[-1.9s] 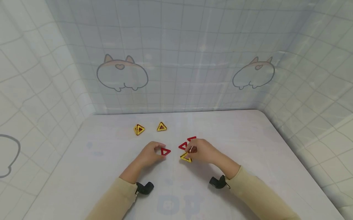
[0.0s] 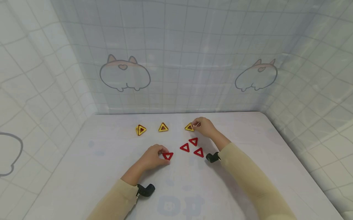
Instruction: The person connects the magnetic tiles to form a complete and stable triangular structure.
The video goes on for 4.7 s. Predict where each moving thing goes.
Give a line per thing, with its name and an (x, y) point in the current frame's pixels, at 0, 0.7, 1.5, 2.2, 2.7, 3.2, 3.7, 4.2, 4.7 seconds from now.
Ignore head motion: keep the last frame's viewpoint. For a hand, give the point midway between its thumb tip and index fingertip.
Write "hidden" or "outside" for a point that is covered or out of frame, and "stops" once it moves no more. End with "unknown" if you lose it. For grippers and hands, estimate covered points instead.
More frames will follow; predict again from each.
red and yellow triangular magnetic tile: (168, 156) (168, 156) (173, 158) (180, 160) (180, 161) (185, 163) stops
red and yellow triangular magnetic tile: (194, 142) (194, 141) (196, 141) (196, 149) (194, 160) (192, 160) stops
left hand: (164, 159) (164, 159) (169, 162) (176, 164) (177, 165) (178, 166) (178, 166) (180, 165) (182, 166)
right hand: (187, 128) (188, 144) (188, 144) (189, 152) (187, 163) (185, 165) (183, 165) (183, 165) (194, 153)

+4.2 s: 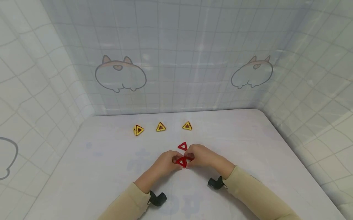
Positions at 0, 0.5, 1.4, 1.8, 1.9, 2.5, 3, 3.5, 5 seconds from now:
red and yellow triangular magnetic tile: hidden (197, 150) (201, 153) (200, 157) (199, 159) (195, 161) (194, 158) (193, 155) (191, 160)
left hand: (178, 164) (180, 165) (179, 166) (180, 165) (179, 165) (179, 164) (180, 161) (181, 159) (183, 159)
right hand: (181, 164) (191, 151) (193, 157) (192, 161) (192, 163) (190, 163) (189, 161) (188, 160) (187, 160)

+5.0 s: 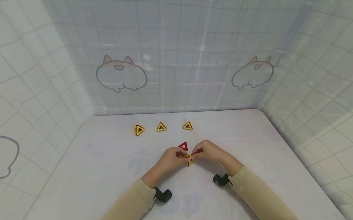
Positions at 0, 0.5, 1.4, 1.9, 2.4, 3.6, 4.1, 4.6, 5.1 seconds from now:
red and yellow triangular magnetic tile: (188, 159) (186, 159) (185, 161) (180, 161) (180, 161) (182, 159) stops
red and yellow triangular magnetic tile: (190, 159) (188, 158) (186, 161) (181, 160) (181, 160) (183, 158) stops
red and yellow triangular magnetic tile: (191, 160) (190, 159) (188, 162) (182, 162) (181, 162) (184, 160) stops
red and yellow triangular magnetic tile: (184, 147) (184, 147) (184, 147) (184, 147) (184, 147) (193, 156) (191, 158) stops
left hand: (184, 159) (184, 160) (183, 162) (177, 161) stops
right hand: (187, 160) (190, 156) (187, 147) (184, 146) (179, 150) (185, 159) stops

